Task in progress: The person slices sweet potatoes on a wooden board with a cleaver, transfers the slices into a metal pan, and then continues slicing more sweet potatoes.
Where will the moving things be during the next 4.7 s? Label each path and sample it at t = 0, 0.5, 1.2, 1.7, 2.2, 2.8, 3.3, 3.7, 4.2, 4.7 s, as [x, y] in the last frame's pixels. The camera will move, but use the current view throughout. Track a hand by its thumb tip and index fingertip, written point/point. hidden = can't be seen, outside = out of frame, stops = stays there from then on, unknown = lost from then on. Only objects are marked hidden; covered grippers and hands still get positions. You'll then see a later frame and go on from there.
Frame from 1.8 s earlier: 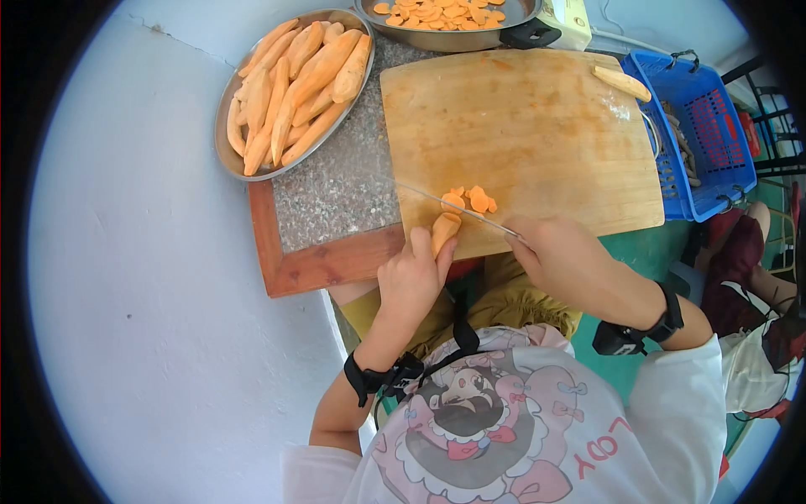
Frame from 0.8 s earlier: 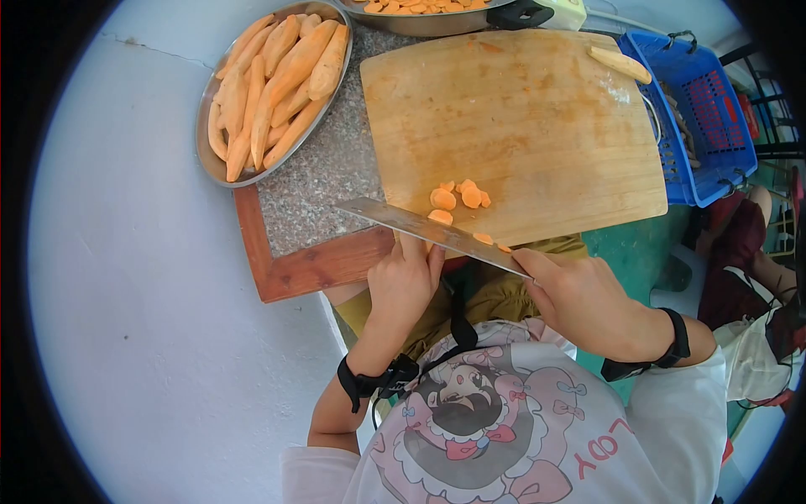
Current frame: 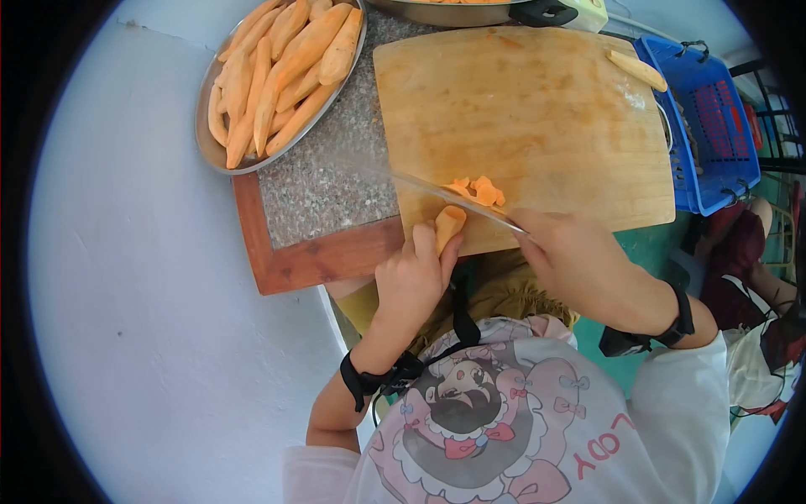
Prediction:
steel cleaver: [451, 198] [451, 222] [421, 205] [482, 216] [449, 220] [453, 219] [423, 211] [453, 219] [424, 229] [393, 216]
peeled sweet potato piece: [447, 228] [447, 228] [447, 232] [430, 231] stops
left hand: [457, 238]/[428, 231] [454, 236]/[428, 234] [456, 239]/[427, 216] [433, 240]/[416, 241] [438, 240]/[418, 243] [438, 240]/[418, 241] [440, 242]/[419, 240] [438, 242]/[415, 242] [436, 244]/[413, 213] [437, 242]/[415, 224]
right hand: [529, 246]/[522, 233] [546, 276]/[542, 263] [513, 254]/[515, 245] [545, 258]/[550, 260] [537, 270]/[540, 268] [534, 269]/[540, 267] [522, 264]/[516, 258] [526, 262]/[530, 258] [532, 282]/[530, 272] [488, 261]/[486, 254]

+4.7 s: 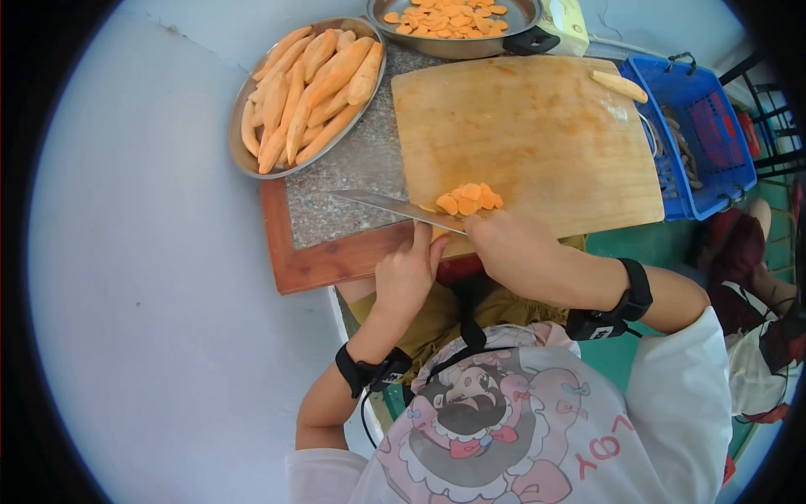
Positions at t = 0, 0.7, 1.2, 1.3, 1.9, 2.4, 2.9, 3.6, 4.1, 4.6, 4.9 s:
steel cleaver: [407, 210] [443, 229] [443, 231] [442, 231] [420, 215] [458, 210] [454, 211] [470, 192] [471, 207] stops
peeled sweet potato piece: [438, 233] [437, 233] [436, 238] [435, 238] [438, 237] [439, 233] [412, 242] [433, 227] [441, 232] [442, 230] [446, 227]
small pile of sweet potato slices: [470, 199] [470, 199] [470, 199] [470, 199] [470, 199] [470, 199] [470, 199] [489, 185] [478, 190] stops
left hand: [444, 240]/[426, 225] [442, 238]/[421, 224] [439, 243]/[421, 227] [439, 243]/[421, 228] [446, 242]/[423, 216] [444, 241]/[420, 231] [423, 247]/[401, 236] [440, 235]/[418, 229] [449, 237]/[426, 234] stops
right hand: [488, 249]/[486, 244] [522, 265]/[530, 262] [535, 273]/[533, 263] [536, 274]/[533, 264] [508, 258]/[504, 248] [529, 249]/[534, 249] [530, 251]/[535, 252] [539, 244]/[546, 246] [539, 255]/[540, 256] stops

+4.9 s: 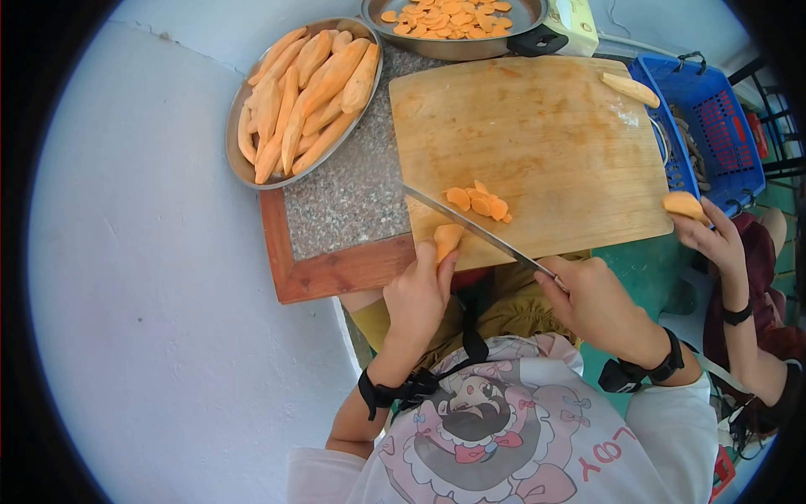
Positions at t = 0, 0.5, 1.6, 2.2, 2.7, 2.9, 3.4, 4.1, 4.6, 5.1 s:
steel cleaver: [471, 227] [462, 210] [457, 222] [463, 238] [468, 234] [462, 232] [444, 217] [489, 176] [473, 221] [463, 233]
peeled sweet potato piece: [446, 243] [451, 245] [451, 244] [451, 245] [453, 244] [452, 243] [454, 244] [422, 239] [437, 234] [445, 232]
small pile of sweet potato slices: [480, 202] [480, 202] [480, 202] [480, 202] [480, 202] [480, 202] [480, 202] [491, 201] [489, 186] [489, 186]
left hand: [452, 254]/[431, 248] [458, 259]/[435, 247] [459, 259]/[436, 252] [458, 258]/[435, 254] [458, 259]/[438, 256] [458, 259]/[439, 260] [458, 258]/[435, 249] [425, 246]/[402, 229] [445, 244]/[426, 227] [453, 240]/[428, 236]
right hand: [543, 278]/[544, 274] [531, 261]/[539, 264] [527, 263]/[539, 266] [548, 288]/[550, 282] [552, 281]/[555, 278] [545, 274]/[552, 275] [518, 250]/[527, 252] [550, 226]/[567, 235] [545, 271]/[548, 273] [543, 280]/[547, 274]

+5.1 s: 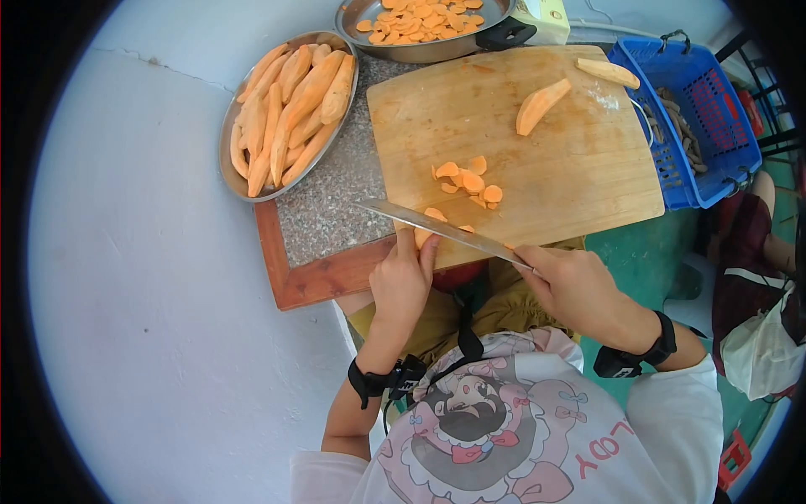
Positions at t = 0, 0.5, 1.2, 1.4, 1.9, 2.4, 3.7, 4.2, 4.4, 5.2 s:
steel cleaver: [441, 229] [432, 229] [409, 195] [421, 185] [441, 213] [433, 207] [440, 208] [449, 206] [449, 212] [435, 224]
left hand: [435, 238]/[411, 236] [433, 240]/[410, 217] [437, 237]/[413, 240] [435, 234]/[412, 240] [430, 232]/[411, 243] [429, 231]/[410, 241] [436, 244]/[415, 237] [428, 238]/[408, 233] [431, 235]/[412, 232] [434, 238]/[412, 227]
right hand: [524, 271]/[528, 264] [521, 279]/[522, 274] [471, 228]/[482, 230] [492, 234]/[504, 238] [512, 265]/[523, 269] [505, 257]/[519, 264] [513, 252]/[526, 258] [524, 254]/[535, 262] [521, 259]/[531, 264] [522, 278]/[530, 273]

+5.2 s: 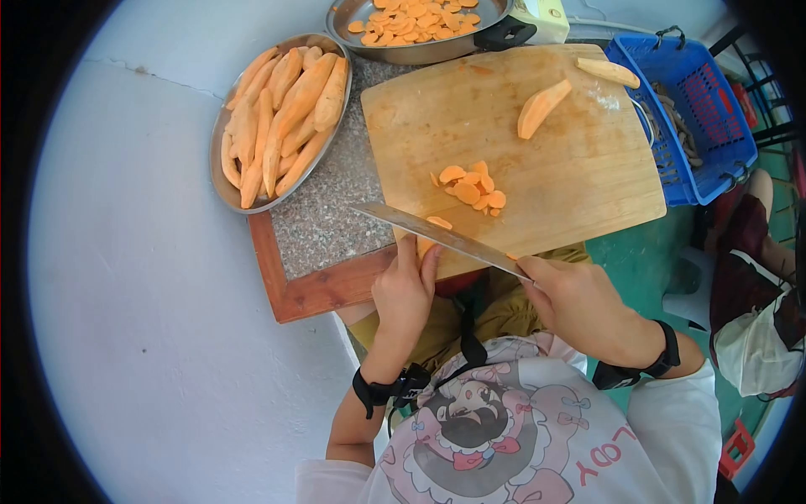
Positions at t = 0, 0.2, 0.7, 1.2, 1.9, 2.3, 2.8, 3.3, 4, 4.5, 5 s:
steel cleaver: [438, 236] [439, 235] [430, 235] [404, 216] [456, 226] [456, 222] [457, 231] [442, 219] [453, 237] [446, 242] [439, 249]
peeled sweet potato piece: [429, 239] [430, 240] [431, 239] [447, 244] [440, 247] [436, 244] [436, 242] [436, 239] [435, 242] [435, 245] [430, 248]
left hand: [435, 248]/[413, 236] [432, 250]/[413, 233] [431, 250]/[418, 232] [452, 253]/[425, 244] [450, 255]/[424, 242] [448, 256]/[424, 239] [443, 251]/[425, 244] [444, 250]/[428, 246] [444, 251]/[423, 246] [443, 251]/[424, 248] [438, 254]/[423, 244]
right hand: [529, 288]/[537, 283] [530, 287]/[539, 281] [533, 284]/[531, 279] [496, 255]/[496, 249] [529, 275]/[540, 276] [534, 273]/[548, 277] [531, 281]/[544, 281] [515, 267]/[526, 271] [532, 281]/[542, 283] [532, 290]/[541, 288] [534, 296]/[542, 295]

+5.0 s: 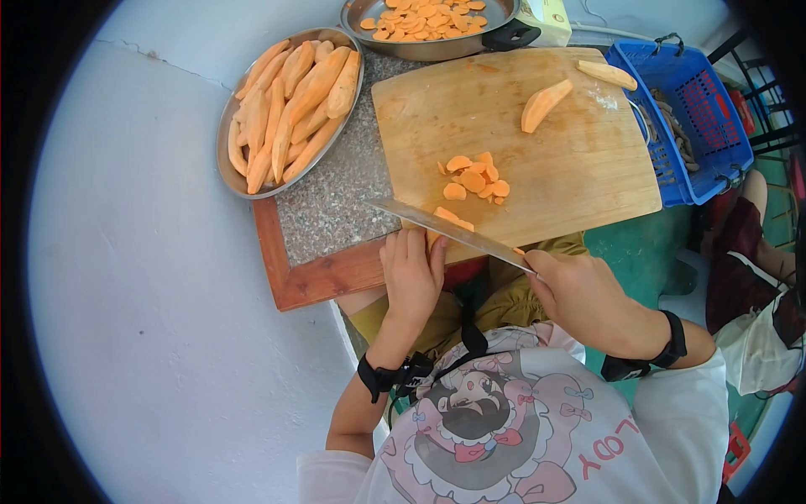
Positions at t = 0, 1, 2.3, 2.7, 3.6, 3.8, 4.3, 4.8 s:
steel cleaver: [447, 231] [452, 226] [430, 208] [438, 219] [437, 251] [433, 252] [440, 250] [439, 245]
peeled sweet potato piece: [436, 233] [440, 230] [438, 233] [437, 240] [439, 260] [439, 248] [437, 259] [435, 260]
left hand: [443, 240]/[429, 229] [444, 238]/[430, 230] [445, 242]/[427, 237] [443, 245]/[424, 246] [446, 259]/[426, 244] [445, 258]/[425, 244] stops
right hand: [538, 278]/[545, 276] [538, 272]/[537, 265] [505, 231]/[514, 232] [521, 241]/[523, 236] [531, 263]/[512, 244] stops

